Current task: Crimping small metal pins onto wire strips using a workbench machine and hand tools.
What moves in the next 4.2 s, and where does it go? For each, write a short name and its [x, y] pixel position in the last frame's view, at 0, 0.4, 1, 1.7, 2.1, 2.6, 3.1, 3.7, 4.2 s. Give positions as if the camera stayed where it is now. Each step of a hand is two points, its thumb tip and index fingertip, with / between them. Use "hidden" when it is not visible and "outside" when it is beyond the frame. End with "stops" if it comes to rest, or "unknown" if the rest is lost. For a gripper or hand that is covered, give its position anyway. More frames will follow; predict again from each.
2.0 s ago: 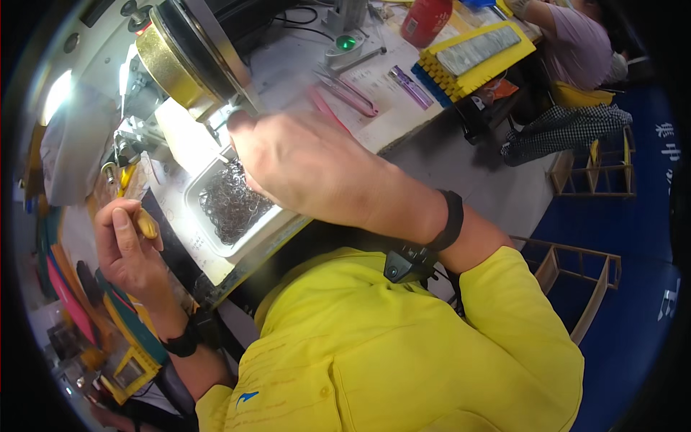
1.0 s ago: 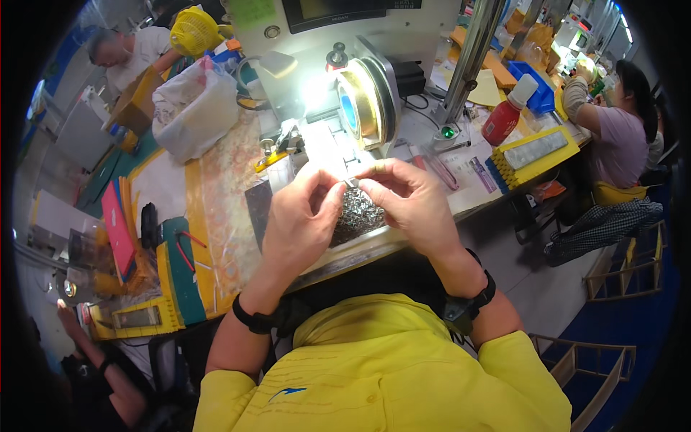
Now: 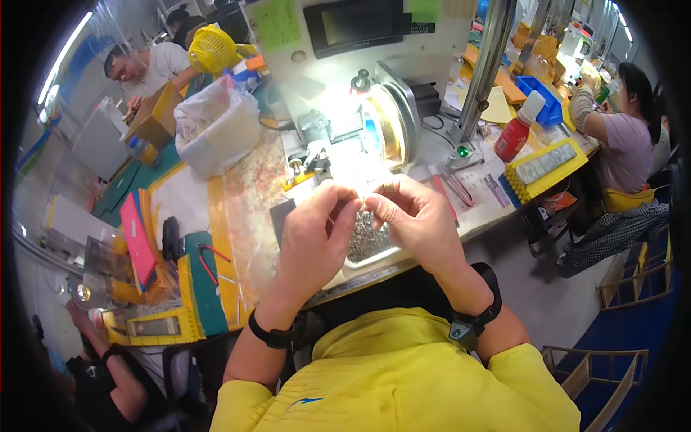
small metal hook pin: [363, 199] [323, 158] hidden hidden hidden hidden hidden hidden hidden
left hand: [356, 209]/[352, 207] [315, 171]/[312, 170] [301, 184]/[301, 176] [314, 193]/[311, 182] [308, 187]/[297, 184] [284, 201]/[282, 193] [272, 185]/[277, 195] [357, 219]/[361, 207] [395, 237]/[397, 236]
right hand: [371, 203]/[370, 199] [332, 166]/[329, 169] [334, 158]/[334, 151] [330, 160]/[325, 150] [336, 151]/[340, 156] [433, 167]/[434, 171] [498, 56]/[505, 51] [416, 191]/[412, 191] [387, 228]/[393, 203]

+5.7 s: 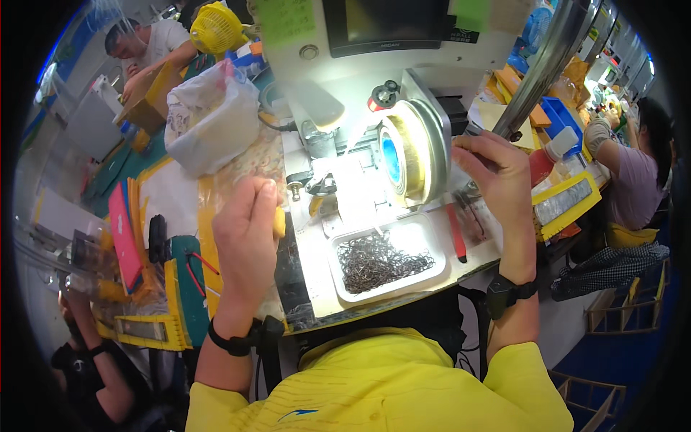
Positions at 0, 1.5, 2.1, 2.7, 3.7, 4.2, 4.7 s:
left hand: [270, 190]/[272, 207] [267, 152]/[285, 158] [334, 166]/[336, 173] [298, 154]/[297, 164] [335, 257]/[341, 258] [335, 252]/[337, 248] [298, 201]/[304, 194]
right hand: [456, 156]/[456, 145] [575, 263]/[581, 254] [432, 218]/[430, 206] [390, 96]/[373, 90] [351, 203]/[331, 209] [337, 186]/[334, 184] [341, 173]/[340, 166]

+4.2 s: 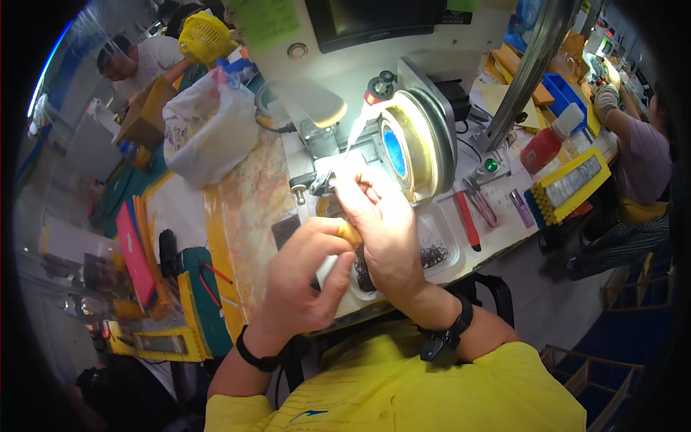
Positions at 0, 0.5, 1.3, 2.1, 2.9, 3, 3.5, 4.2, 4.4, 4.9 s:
left hand: [347, 254]/[348, 250] [306, 203]/[312, 195] [314, 195]/[305, 204] [332, 168]/[339, 166] [334, 195]/[336, 195] [334, 198]/[336, 199] [331, 206]/[335, 201] [329, 205]/[335, 201] [326, 209]/[332, 206] [284, 197]/[281, 194]
right hand: [343, 187]/[340, 184] [346, 172]/[344, 164] [345, 172]/[341, 170] [348, 175]/[343, 169] [383, 225]/[397, 219] [385, 226]/[398, 220] [399, 232]/[407, 228] [517, 207]/[506, 193] [512, 209]/[500, 199] [512, 210]/[500, 201]

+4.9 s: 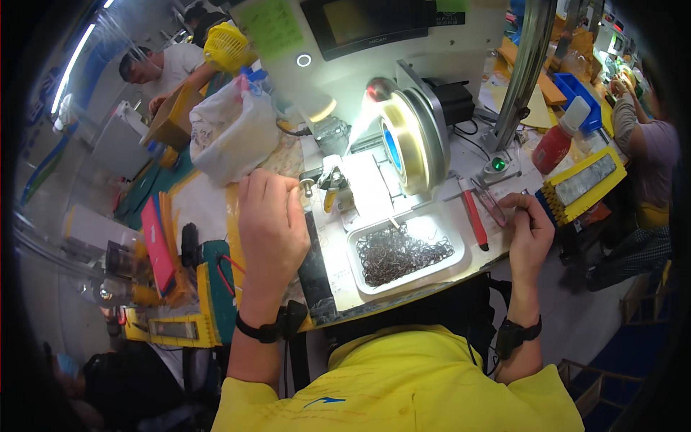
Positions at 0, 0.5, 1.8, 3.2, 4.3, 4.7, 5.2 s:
left hand: [294, 191]/[291, 188] [310, 192]/[306, 179] [522, 314]/[513, 305] [230, 187]/[261, 164] [279, 163]/[304, 150] [203, 181]/[221, 166] [198, 191]/[222, 174]
right hand: [520, 209]/[508, 201] [519, 203]/[506, 196] [603, 172]/[593, 166] [339, 380]/[325, 311] [304, 362]/[310, 332] [347, 346]/[347, 322] [301, 353]/[323, 350]

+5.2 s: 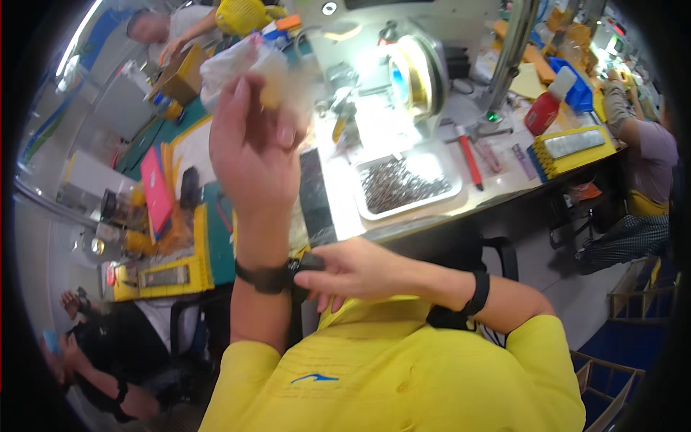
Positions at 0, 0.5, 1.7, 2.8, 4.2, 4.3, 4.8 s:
pink thread snips: [486, 154] [488, 152] [371, 137] [474, 139] [482, 152] stops
left hand: [230, 90]/[256, 77] [307, 111]/[313, 98] [343, 119]/[340, 117] [220, 134]/[222, 123] [364, 142]/[367, 138] [371, 138]/[372, 135] [327, 121]/[330, 114]
right hand: [301, 281]/[322, 284] [498, 154]/[493, 157] [383, 135]/[360, 153] [473, 145]/[479, 141] [380, 126]/[371, 126] [384, 125]/[374, 126] [580, 97]/[580, 104]

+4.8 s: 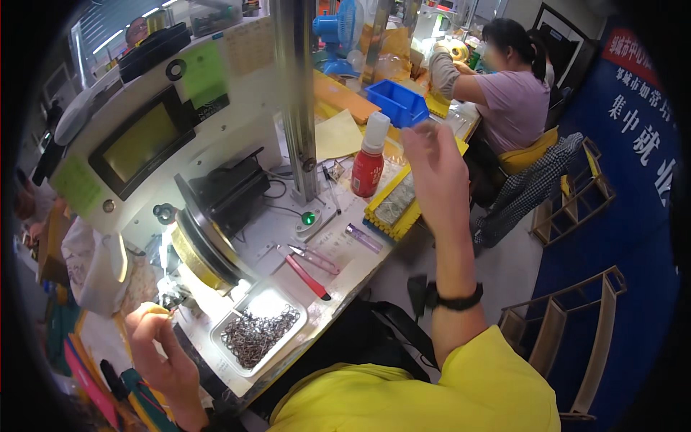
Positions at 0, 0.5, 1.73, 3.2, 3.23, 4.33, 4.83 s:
white glue bottle with needle tip: [376, 132] [407, 126] [210, 237] [199, 357] [196, 358] [206, 347] [205, 349]
purple lighter: [364, 239] [364, 239] hidden [347, 239] [347, 239] [261, 380] [262, 381]
left hand: [163, 319]/[160, 317] [172, 298]/[175, 296] [177, 298]/[177, 296] [152, 308]/[152, 300] [152, 307]/[152, 299] [165, 293]/[163, 290] [165, 294]/[162, 290]
right hand: [397, 141]/[403, 143] [408, 119]/[395, 115] [177, 253]/[190, 230] [328, 260]/[334, 247] [347, 247]/[352, 235] [267, 389]/[274, 377] [275, 386]/[267, 374]

